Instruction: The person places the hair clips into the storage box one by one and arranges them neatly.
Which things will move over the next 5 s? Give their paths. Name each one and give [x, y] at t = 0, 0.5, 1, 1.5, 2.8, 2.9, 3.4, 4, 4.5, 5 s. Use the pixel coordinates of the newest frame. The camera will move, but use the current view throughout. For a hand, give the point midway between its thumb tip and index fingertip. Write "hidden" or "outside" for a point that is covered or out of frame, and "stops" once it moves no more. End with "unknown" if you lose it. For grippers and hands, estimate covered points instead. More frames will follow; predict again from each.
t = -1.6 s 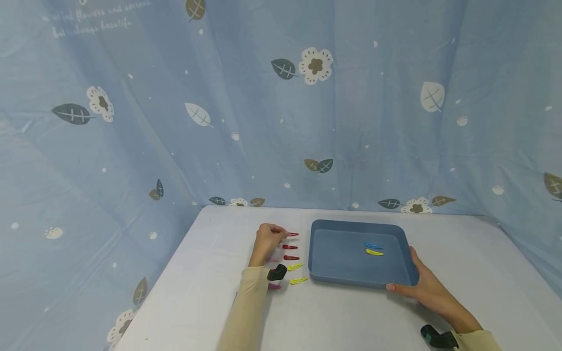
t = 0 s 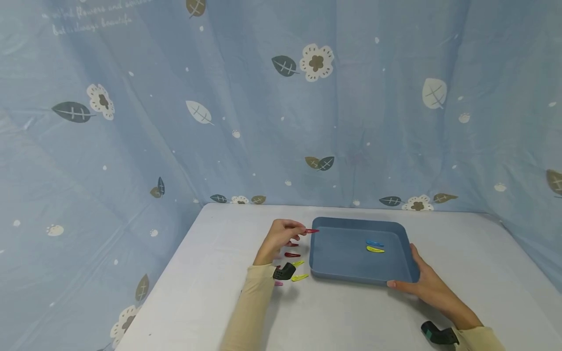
red hair clip: [311, 231] [319, 233] [332, 233] [346, 236] [369, 244] [370, 245] [374, 250] [375, 254] stops
left hand: [304, 231] [312, 233] [326, 233] [338, 237] [362, 244] [363, 245] [366, 250] [369, 253] stops

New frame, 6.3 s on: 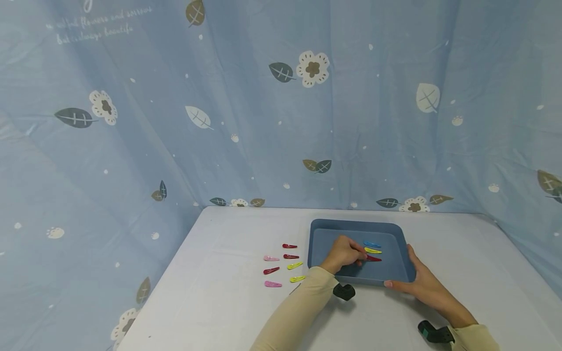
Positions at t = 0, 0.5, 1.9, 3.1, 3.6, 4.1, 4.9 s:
left hand: [367, 260] [367, 261] [328, 231] [281, 224] [278, 229] [278, 237] [280, 246]

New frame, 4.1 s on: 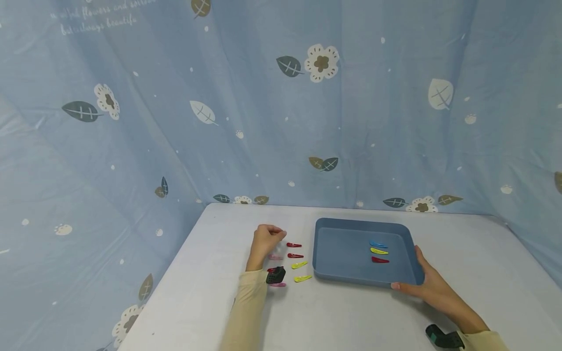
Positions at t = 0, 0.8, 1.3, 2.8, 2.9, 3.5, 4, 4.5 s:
red hair clip: [294, 245] [294, 245] [295, 245] [295, 237] [295, 236] [301, 232] [309, 232] [322, 229]
left hand: [282, 236] [284, 245] [287, 248] [289, 239] [289, 238] [293, 233] [301, 233] [315, 232]

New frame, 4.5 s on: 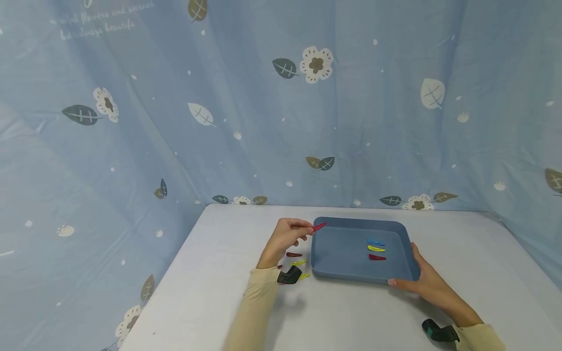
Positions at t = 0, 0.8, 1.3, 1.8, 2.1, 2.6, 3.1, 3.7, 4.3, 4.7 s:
red hair clip: [319, 227] [342, 232] [353, 237] [362, 241] [367, 246] [374, 252] [377, 259] [377, 263] stops
left hand: [312, 231] [336, 235] [347, 239] [356, 245] [361, 248] [367, 255] [370, 261] [370, 265] stops

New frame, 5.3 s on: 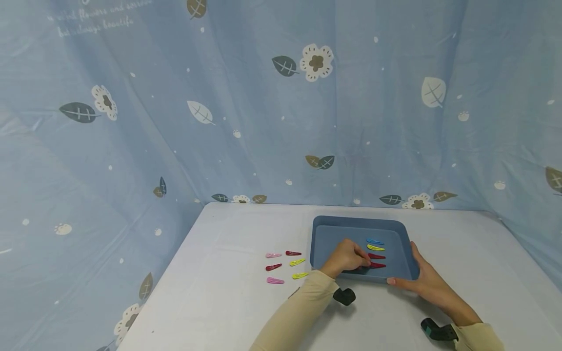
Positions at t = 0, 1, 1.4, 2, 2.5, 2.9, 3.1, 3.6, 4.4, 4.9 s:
left hand: [370, 267] [367, 260] [347, 246] [302, 229] [287, 229] [285, 234] [285, 235] [284, 245] [284, 253] [285, 255]

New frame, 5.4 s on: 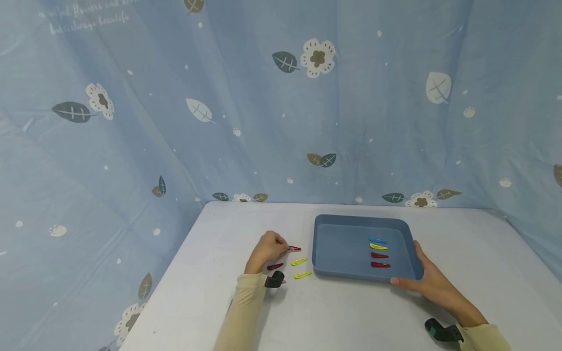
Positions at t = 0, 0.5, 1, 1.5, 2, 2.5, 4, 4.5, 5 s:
red hair clip: [293, 248] [291, 240] [296, 234] [310, 232] [331, 234] [352, 239] [374, 254] [378, 260] [380, 265]
left hand: [285, 250] [284, 242] [287, 236] [302, 234] [325, 236] [344, 241] [367, 255] [370, 261] [373, 266]

